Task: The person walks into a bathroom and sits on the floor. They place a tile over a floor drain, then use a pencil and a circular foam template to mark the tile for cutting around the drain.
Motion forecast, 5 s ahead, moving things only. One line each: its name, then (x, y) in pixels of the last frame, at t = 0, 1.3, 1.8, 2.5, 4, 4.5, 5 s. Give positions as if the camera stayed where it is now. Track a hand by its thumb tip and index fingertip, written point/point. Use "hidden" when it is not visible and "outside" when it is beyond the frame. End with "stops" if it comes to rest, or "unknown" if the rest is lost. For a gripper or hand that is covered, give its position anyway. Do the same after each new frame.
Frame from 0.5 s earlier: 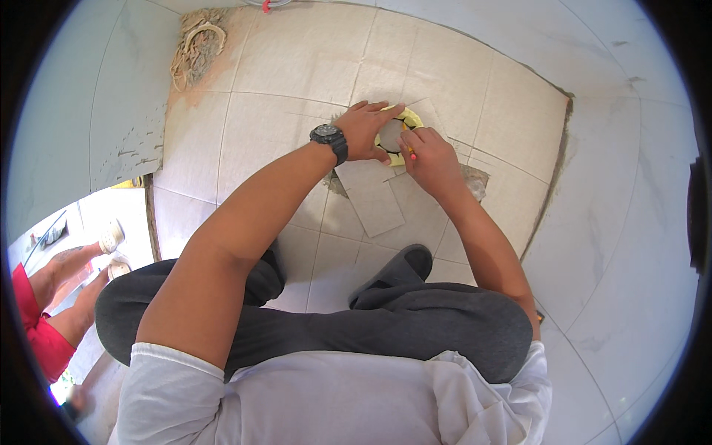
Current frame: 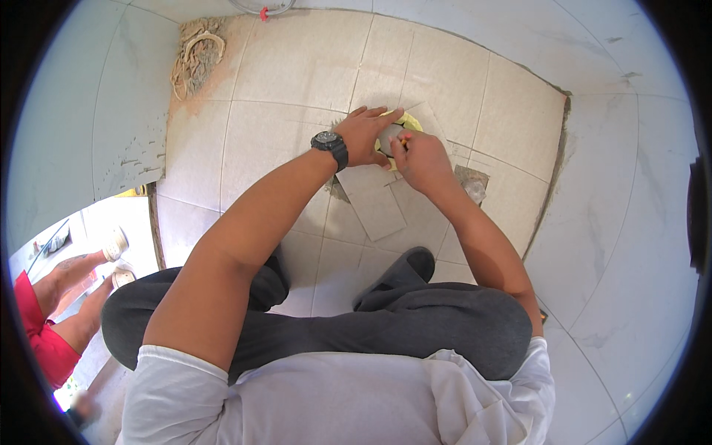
yellow foam ring template: (398, 139) (497, 114) stops
yellow pencil: hidden (529, 128) (451, 142) (481, 163) (439, 99) (446, 128) (456, 134)
L-shaped beige tile: (376, 176) (386, 161) (379, 165) (394, 174) (364, 135) (376, 159) (377, 164)
left hand: (386, 163)/(399, 109) (345, 145)/(343, 153) (366, 202)/(344, 202) (365, 222)/(362, 217) (328, 192)/(321, 185) (348, 212)/(341, 206) (352, 213)/(345, 205)
right hand: (395, 137)/(405, 148) (512, 124)/(519, 139) (440, 154)/(452, 147) (461, 181)/(472, 175) (429, 134)/(441, 126) (439, 160)/(447, 148) (445, 163)/(453, 152)

